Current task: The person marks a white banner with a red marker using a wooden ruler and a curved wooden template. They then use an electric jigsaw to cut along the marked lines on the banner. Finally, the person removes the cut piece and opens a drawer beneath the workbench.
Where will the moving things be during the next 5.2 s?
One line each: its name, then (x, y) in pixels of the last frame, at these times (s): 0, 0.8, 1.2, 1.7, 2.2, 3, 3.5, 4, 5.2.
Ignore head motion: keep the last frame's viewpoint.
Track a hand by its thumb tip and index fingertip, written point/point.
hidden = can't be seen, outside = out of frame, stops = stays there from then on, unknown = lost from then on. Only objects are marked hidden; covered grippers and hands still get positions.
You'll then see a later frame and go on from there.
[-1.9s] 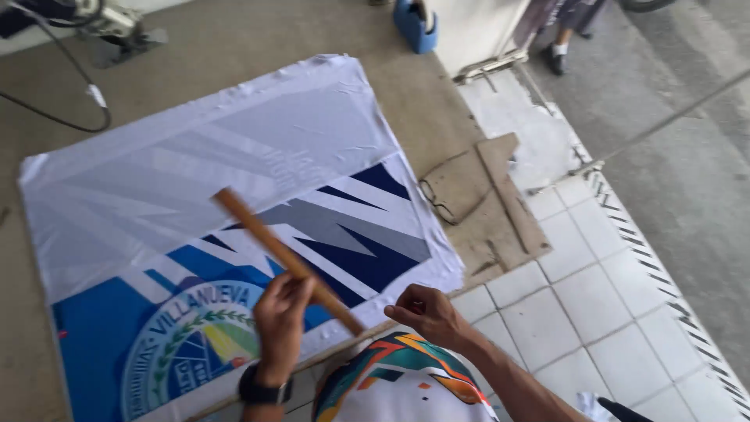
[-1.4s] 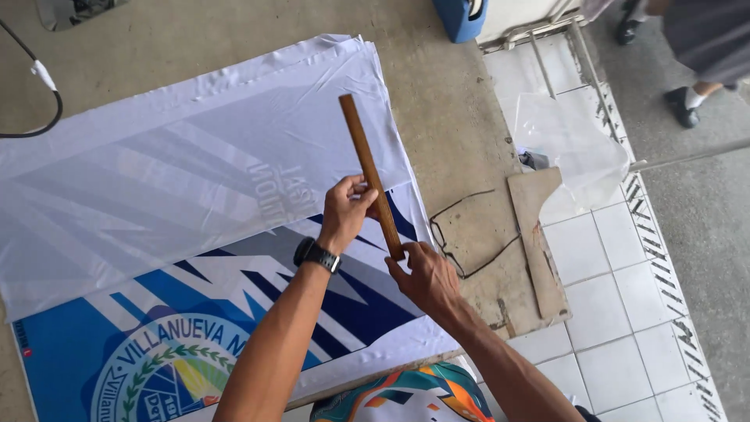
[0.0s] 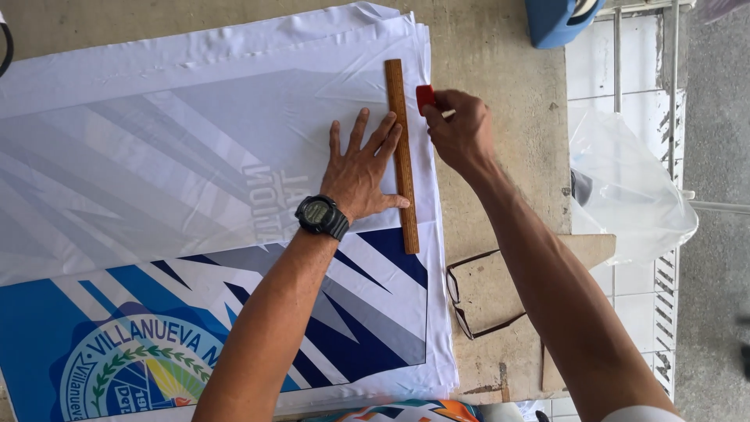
wooden ruler: (402, 156) (402, 160) (401, 174) (336, 253) (400, 272) (410, 273) (413, 271) (410, 269) (416, 265)
red marking chalk: (425, 98) (426, 270) hidden hidden hidden hidden (484, 290) (407, 176) hidden
left hand: (412, 207)/(399, 128) (408, 209)/(399, 128) (408, 224)/(402, 163) (331, 290)/(347, 268) (406, 255)/(398, 254) (404, 232)/(397, 195) (406, 232)/(398, 194) (408, 229)/(399, 193) (406, 197)/(409, 181)
right hand: (424, 106)/(432, 91) (426, 265)/(428, 255) (412, 246)/(422, 245) (398, 289)/(408, 286) (391, 349)/(409, 338) (403, 339)/(425, 332) (448, 290)/(460, 277) (421, 182)/(409, 175) (420, 346)/(428, 348)

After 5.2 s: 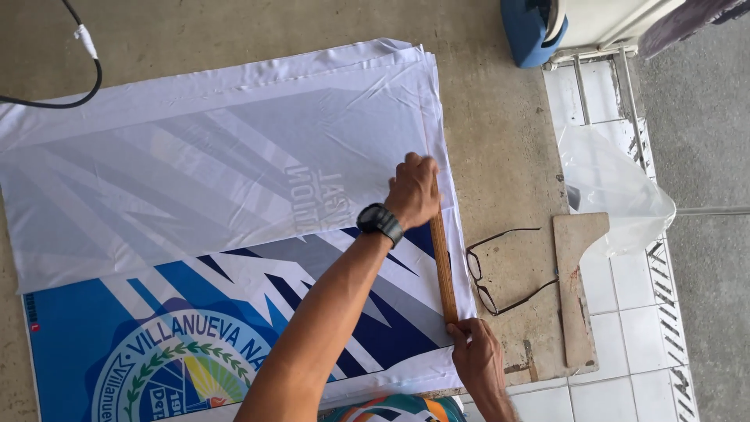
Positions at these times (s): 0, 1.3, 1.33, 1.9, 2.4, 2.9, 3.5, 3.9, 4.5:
wooden ruler: (442, 250) (355, 105) (354, 105) (357, 106) (352, 108) (352, 108) (354, 108) (356, 111) (353, 94)
red marking chalk: hidden (465, 87) (465, 84) (358, 90) (355, 93) (333, 96) (452, 82) (477, 74) (407, 91)
left hand: (429, 187)/(431, 174) (408, 135)/(386, 104) (407, 135)/(386, 103) (405, 137)/(385, 108) (404, 134)/(384, 110) (403, 134)/(382, 112) (405, 136)/(383, 103) (387, 110)/(387, 103) (395, 81)/(391, 75)
right hand: (451, 329)/(458, 333) (453, 89)/(459, 77) (454, 86)/(461, 74) (370, 89)/(359, 85) (366, 94)/(355, 91) (342, 95)/(330, 92) (467, 75)/(447, 72) (476, 79)/(476, 69) (407, 101)/(409, 85)

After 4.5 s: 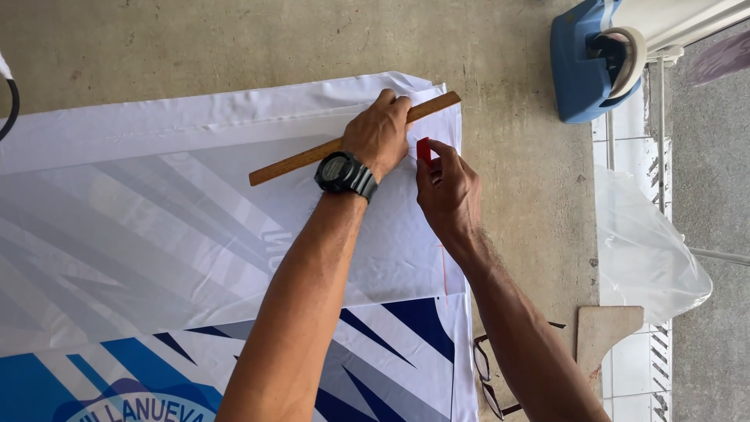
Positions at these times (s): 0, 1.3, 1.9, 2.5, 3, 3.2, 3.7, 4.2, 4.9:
wooden ruler: (355, 138) (306, 182) (300, 157) (309, 154) (315, 149) (318, 149) (330, 148) (336, 150) (268, 143)
red marking chalk: (424, 150) hidden (391, 261) (386, 358) (364, 294) (335, 255) (291, 180) (284, 177) (370, 330)
left hand: (409, 127)/(404, 118) (242, 153)/(219, 157) (325, 154)/(333, 143) (322, 156)/(345, 137) (338, 152)/(330, 145) (336, 161)/(331, 141) (350, 156)/(344, 140) (358, 157)/(351, 141) (284, 136)/(261, 143)
right hand: (422, 161)/(428, 143) (396, 230)/(399, 234) (402, 306)/(387, 264) (382, 365)/(368, 342) (368, 307)/(372, 294) (340, 268)/(344, 258) (292, 192)/(295, 173) (284, 181)/(281, 171) (368, 346)/(377, 324)

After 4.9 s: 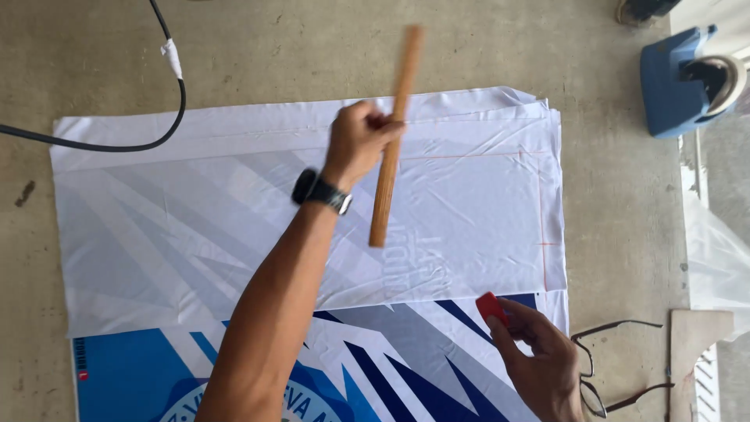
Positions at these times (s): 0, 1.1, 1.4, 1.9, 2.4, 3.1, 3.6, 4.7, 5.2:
wooden ruler: (395, 136) (389, 170) (391, 170) (390, 172) (386, 168) (414, 150) (418, 149) (429, 150) (379, 128)
red marking chalk: (491, 308) (406, 140) (404, 133) (430, 139) (462, 258) (477, 294) (472, 282) (396, 171) (387, 168)
left hand: (410, 130)/(389, 135) (389, 201)/(386, 143) (392, 201)/(388, 143) (390, 203)/(386, 145) (390, 160)/(382, 152) (413, 152)/(441, 140) (428, 148)/(437, 144) (441, 149)/(434, 142) (396, 150)/(377, 113)
right hand: (490, 322)/(497, 303) (406, 152)/(412, 133) (402, 145)/(408, 127) (430, 149)/(438, 130) (462, 271)/(471, 248) (480, 308)/(482, 286) (476, 298)/(478, 277) (387, 175)/(392, 175) (387, 173)/(385, 174)

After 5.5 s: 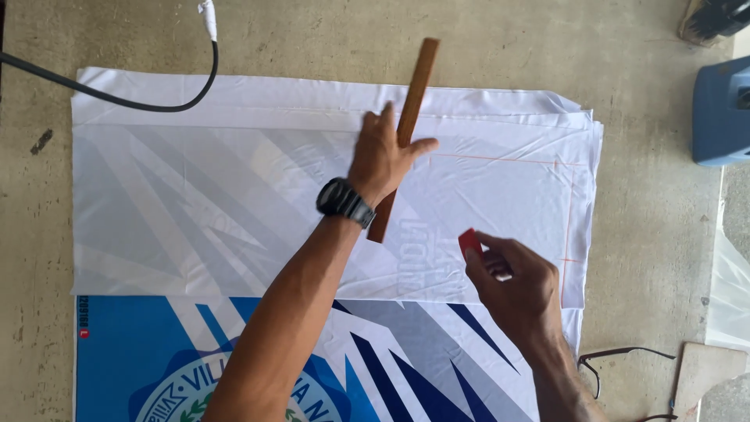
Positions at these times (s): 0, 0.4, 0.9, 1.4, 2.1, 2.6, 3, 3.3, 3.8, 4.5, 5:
wooden ruler: (403, 141) (397, 148) (401, 143) (401, 144) (387, 131) (515, 218) (528, 225) (530, 226) (531, 225) (531, 223) (538, 225)
red marking chalk: (470, 243) (458, 190) (418, 131) (432, 242) outside outside (642, 421) (659, 330) (567, 174) (564, 233) hidden
left hand: (428, 140)/(388, 109) (399, 193)/(403, 132) (405, 192)/(403, 129) (403, 191)/(404, 127) (404, 163)/(395, 150) (527, 240)/(516, 201) (557, 260)/(537, 183) (557, 256)/(538, 181) (556, 256)/(536, 181) (549, 254)/(536, 182) (554, 252)/(552, 176)
right hand: (463, 253)/(474, 235) (456, 197)/(464, 192) (419, 138)/(426, 121) (432, 243)/(435, 234) outside outside outside/(648, 406) (665, 342)/(658, 327) (569, 180)/(571, 168) (566, 235)/(557, 226) (552, 286)/(562, 281)

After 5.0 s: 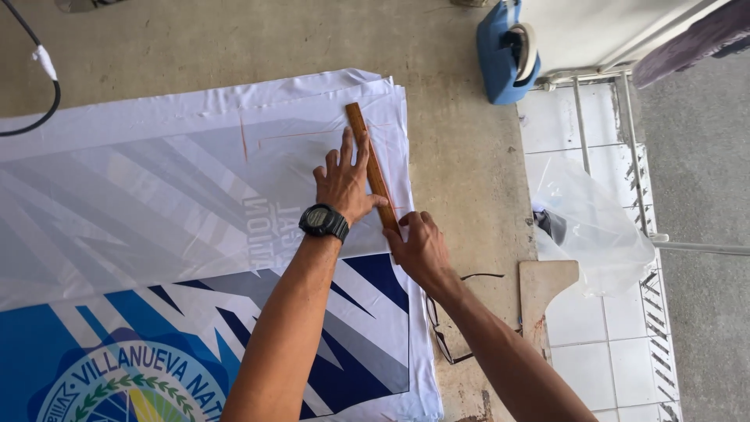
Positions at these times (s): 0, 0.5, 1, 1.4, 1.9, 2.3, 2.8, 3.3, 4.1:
wooden ruler: (377, 182) (419, 154) (443, 151) stops
curved wooden template: (538, 319) (538, 319) (538, 319) (536, 262) (317, 199) (308, 160) (303, 160) (302, 158) (306, 163)
left hand: (388, 201)/(365, 134) (373, 190)/(358, 153) (396, 226)/(400, 204) (407, 254)/(394, 204) (253, 189)/(232, 182) (253, 145)/(225, 141) (267, 148)/(227, 138) (283, 161)/(226, 138) (280, 159)/(231, 143)
right hand: (387, 231)/(402, 227) (429, 211)/(431, 208) (528, 351)/(554, 342) (562, 329)/(562, 313) (401, 187)/(409, 155) (377, 149)/(384, 124) (374, 154)/(382, 133) (379, 152)/(383, 130) (259, 132)/(261, 120)

